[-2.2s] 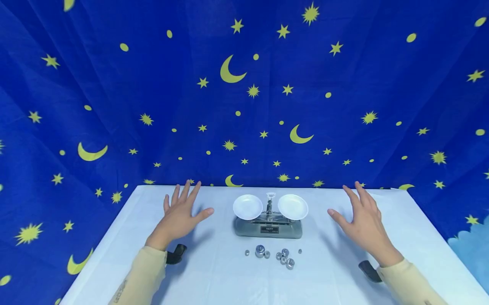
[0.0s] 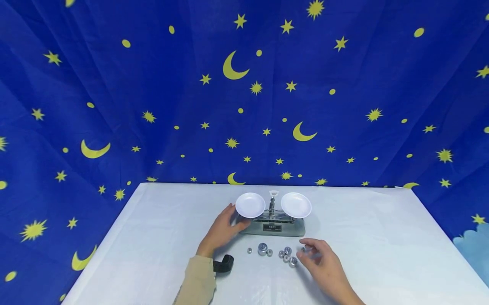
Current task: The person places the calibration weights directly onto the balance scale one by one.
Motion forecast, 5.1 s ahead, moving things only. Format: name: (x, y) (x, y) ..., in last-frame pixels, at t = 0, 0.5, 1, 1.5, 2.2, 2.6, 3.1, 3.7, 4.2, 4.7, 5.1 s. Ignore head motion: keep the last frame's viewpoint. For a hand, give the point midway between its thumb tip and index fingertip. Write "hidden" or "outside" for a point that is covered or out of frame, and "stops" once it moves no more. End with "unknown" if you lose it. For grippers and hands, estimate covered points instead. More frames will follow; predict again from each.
medium steel calibration weight: (293, 262) (293, 262) (292, 262) (292, 262) (292, 262) (292, 262) (295, 256) (293, 244) (294, 234) (294, 225) (293, 219)
right hand: (297, 247) (293, 257) (291, 262) (291, 262) (291, 262) (292, 260) (293, 254) (290, 243) (291, 233) (290, 224) (290, 218)

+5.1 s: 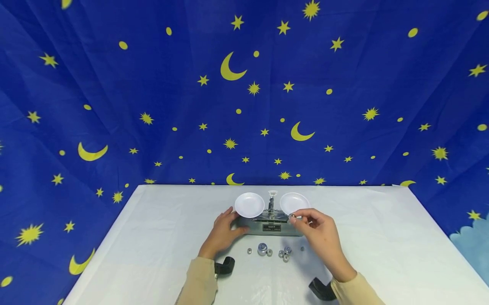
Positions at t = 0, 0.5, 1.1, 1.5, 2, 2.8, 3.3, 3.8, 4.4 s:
medium steel calibration weight: (292, 219) (292, 211) (290, 203) (292, 199) (294, 194) (296, 196) stops
right hand: (290, 218) (290, 211) (289, 203) (291, 200) (293, 194) (295, 196) stops

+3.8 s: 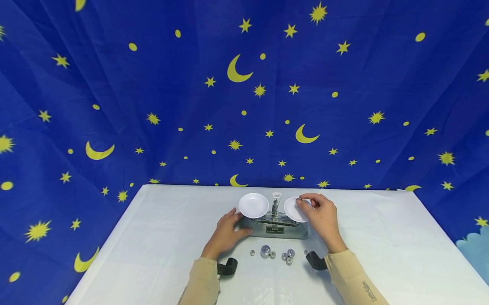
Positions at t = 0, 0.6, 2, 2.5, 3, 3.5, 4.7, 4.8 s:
right hand: (298, 201) (301, 201) (295, 222) (291, 233) (289, 241) (289, 245) (289, 253) (289, 253)

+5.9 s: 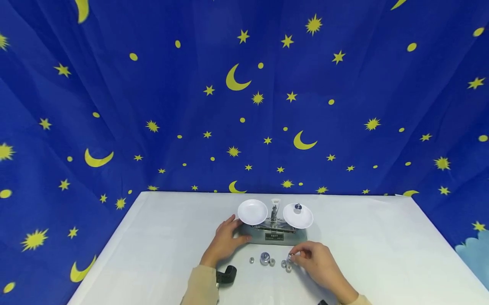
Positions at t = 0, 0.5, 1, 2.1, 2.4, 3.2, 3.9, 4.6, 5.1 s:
medium steel calibration weight: (290, 258) (292, 253) (293, 250) (297, 237) (299, 234) (300, 218) (301, 215) (303, 213) (304, 212)
right hand: (289, 257) (292, 253) (293, 251) (296, 237) (298, 233) (299, 218) (300, 214) (302, 213) (303, 212)

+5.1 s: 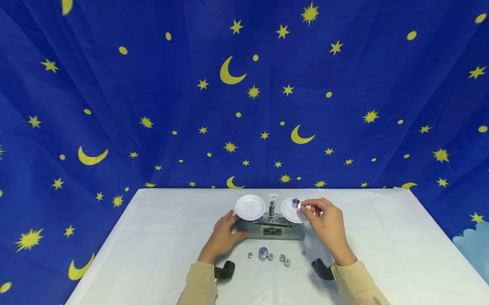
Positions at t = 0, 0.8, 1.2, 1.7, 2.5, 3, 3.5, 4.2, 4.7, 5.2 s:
right hand: (301, 207) (302, 207) (302, 206) (302, 205) (303, 205) (300, 207) (289, 215) (282, 226) (275, 236) (271, 245)

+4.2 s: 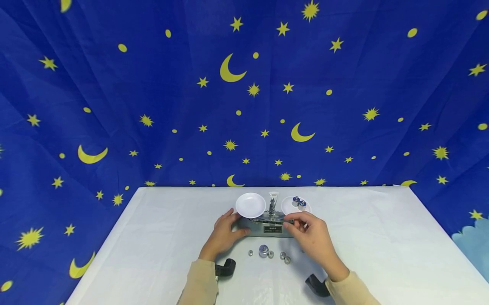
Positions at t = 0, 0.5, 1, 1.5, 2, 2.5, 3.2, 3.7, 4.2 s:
right hand: (282, 224) (276, 234) (271, 243) (275, 247) (279, 249) (280, 253) (281, 256) (281, 256) (282, 251)

